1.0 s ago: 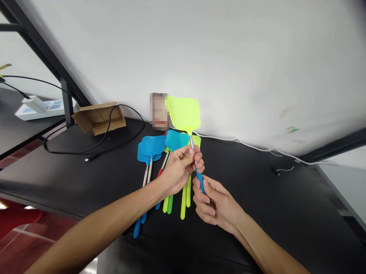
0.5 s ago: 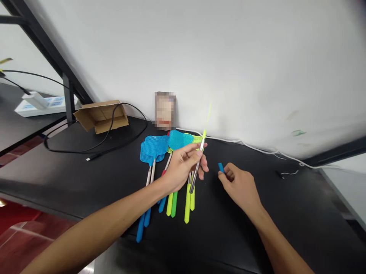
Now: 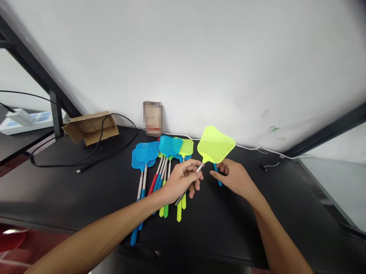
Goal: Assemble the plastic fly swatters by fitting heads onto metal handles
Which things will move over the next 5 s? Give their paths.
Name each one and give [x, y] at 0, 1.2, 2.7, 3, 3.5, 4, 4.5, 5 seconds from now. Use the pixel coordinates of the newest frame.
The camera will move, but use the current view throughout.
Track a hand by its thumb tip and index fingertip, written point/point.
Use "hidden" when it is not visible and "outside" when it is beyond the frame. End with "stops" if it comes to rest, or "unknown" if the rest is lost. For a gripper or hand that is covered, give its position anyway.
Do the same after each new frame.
neon yellow swatter head: [216, 145] [239, 149] [208, 162] stops
metal swatter rod: [190, 183] [190, 192] [210, 182] [207, 183] [201, 183] [199, 183] [206, 185] [200, 185]
blue handle grip: [218, 175] [197, 169] stops
left hand: [205, 174]/[205, 166] [202, 170]/[203, 176] [194, 167]/[195, 170] [198, 176]/[188, 178] [194, 178]/[186, 181] [194, 177]/[186, 182] [194, 176]/[191, 175] [194, 173]/[190, 175]
right hand: [212, 172]/[218, 171] [235, 151]/[239, 161] [209, 177]/[216, 185] [204, 177]/[213, 185] [200, 180]/[207, 187] [200, 181]/[206, 187] [206, 181]/[212, 189] [199, 180]/[207, 189]

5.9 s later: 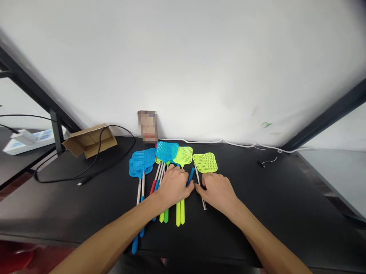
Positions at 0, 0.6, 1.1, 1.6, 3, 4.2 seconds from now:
metal swatter rod: [200, 186] [206, 181] [209, 168] [211, 163] [217, 161] [194, 160]
blue handle grip: [191, 176] [192, 173] [194, 173] [191, 172] [185, 175] [177, 186]
left hand: [191, 181]/[185, 187] [190, 179]/[186, 185] [191, 180]/[190, 186] [193, 176]/[197, 168] [197, 177]/[201, 176] [194, 169]/[194, 171]
right hand: [198, 182]/[206, 188] [207, 177]/[209, 184] [210, 169]/[211, 172] [210, 159]/[209, 163] [213, 162]/[211, 164] [211, 158]/[210, 163]

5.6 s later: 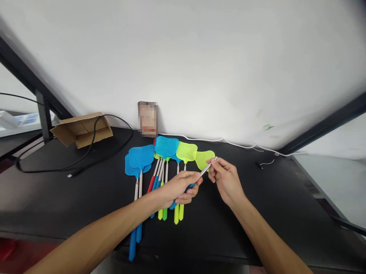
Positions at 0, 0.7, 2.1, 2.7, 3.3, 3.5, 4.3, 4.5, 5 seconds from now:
neon yellow swatter head: [205, 159] [205, 159] [207, 161] [219, 154] [227, 145] [226, 145] [223, 149] [222, 147] [228, 149]
metal swatter rod: [206, 169] [211, 168] [197, 166] [196, 170] [201, 174] [201, 175] [198, 179] [198, 178] [200, 186]
blue handle grip: [183, 194] [182, 198] [181, 194] [178, 204] [179, 204] [180, 204] [176, 208] [176, 210] [171, 221]
left hand: [202, 175]/[199, 184] [204, 177]/[200, 189] [198, 167]/[200, 172] [197, 172]/[198, 175] [202, 174]/[205, 179] [202, 174]/[205, 179] [203, 175]/[204, 180] [202, 175]/[204, 182] [203, 182]/[196, 196]
right hand: [210, 160]/[209, 167] [222, 154]/[221, 160] [210, 157]/[218, 152] [226, 152]/[227, 160] [227, 154]/[227, 158] [226, 154]/[226, 160] [220, 158]/[222, 167] [231, 156]/[220, 168] [217, 166]/[220, 176]

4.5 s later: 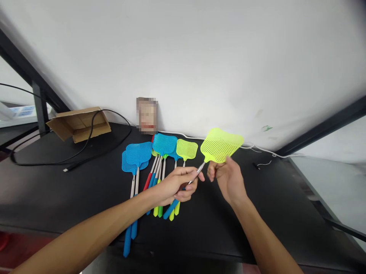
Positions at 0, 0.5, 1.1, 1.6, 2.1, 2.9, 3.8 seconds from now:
neon yellow swatter head: [221, 145] [226, 148] [224, 150] [217, 148] [223, 147] [220, 151] [208, 146]
metal swatter rod: [195, 176] [197, 184] [194, 184] [193, 180] [196, 188] [194, 181] [197, 177]
blue handle grip: [172, 207] [166, 217] [168, 215] [170, 214] [169, 222] [171, 211] [186, 210]
left hand: [199, 172]/[202, 180] [200, 180]/[193, 193] [205, 178]/[196, 190] [201, 173]/[196, 185] [202, 181]/[199, 196] [202, 176]/[200, 187] [173, 146]/[177, 146]
right hand: [229, 154]/[218, 167] [215, 165]/[218, 174] [214, 164]/[223, 178] [207, 163]/[208, 174] [215, 165]/[218, 177] [209, 164]/[215, 176] [203, 157]/[202, 166]

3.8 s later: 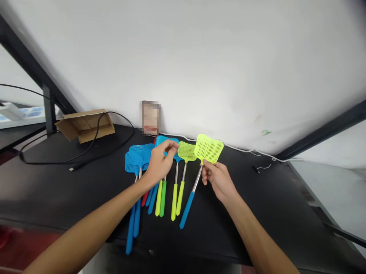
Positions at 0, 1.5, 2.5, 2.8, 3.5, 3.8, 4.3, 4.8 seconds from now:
neon yellow swatter head: [209, 148] [188, 151] stops
metal swatter rod: [198, 178] [187, 169] stops
blue handle grip: [187, 210] [184, 202] stops
blue swatter head: [166, 143] [179, 132] [170, 126] [173, 121] [153, 108] [185, 115] [194, 128] [215, 149]
metal swatter rod: hidden [176, 165] [186, 156] [185, 155] [172, 148] [184, 162] [189, 171] [188, 190]
blue handle grip: [152, 200] [171, 198] [196, 175] [195, 185] [191, 171] [180, 178] [209, 169] hidden
left hand: [175, 148]/[180, 148] [181, 150]/[174, 160] [185, 151]/[189, 158] [190, 158]/[194, 165] [173, 140]/[175, 146] [187, 153]/[191, 159] [195, 162]/[196, 166] [196, 181]/[203, 180]
right hand: [204, 159]/[203, 168] [184, 168]/[187, 175] [191, 174]/[190, 186] [191, 174]/[189, 188] [191, 172]/[187, 168] [182, 180]/[175, 178] [210, 170]/[210, 171] [211, 162]/[208, 165]

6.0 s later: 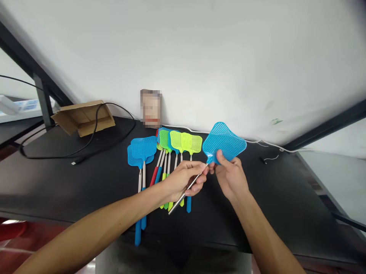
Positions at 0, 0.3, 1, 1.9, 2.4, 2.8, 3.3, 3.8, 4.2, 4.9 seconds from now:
blue swatter head: [224, 142] [246, 141] [221, 152] [224, 156] stops
metal swatter rod: [188, 189] [191, 188] [187, 183] [216, 180] [209, 182] [205, 182] [205, 178] [198, 157] [192, 151] [181, 142]
blue handle grip: hidden [221, 165] [221, 165] [215, 172] [210, 164] [210, 164] [210, 164] [211, 166] [212, 168] [206, 163]
left hand: [209, 166]/[205, 176] [205, 165]/[207, 169] [197, 160]/[199, 151] [211, 189]/[220, 175] [209, 188]/[215, 181] [200, 169]/[199, 174] [201, 171]/[201, 178] [200, 154]/[198, 163] [194, 147]/[192, 156] [183, 139]/[185, 143]
right hand: [227, 146]/[226, 156] [243, 142]/[246, 153] [227, 155]/[235, 155] [215, 171]/[225, 179] [220, 165]/[229, 175] [207, 169]/[216, 180] [205, 173]/[209, 181] [207, 165]/[209, 174] [209, 170]/[215, 170] [211, 166]/[210, 168]

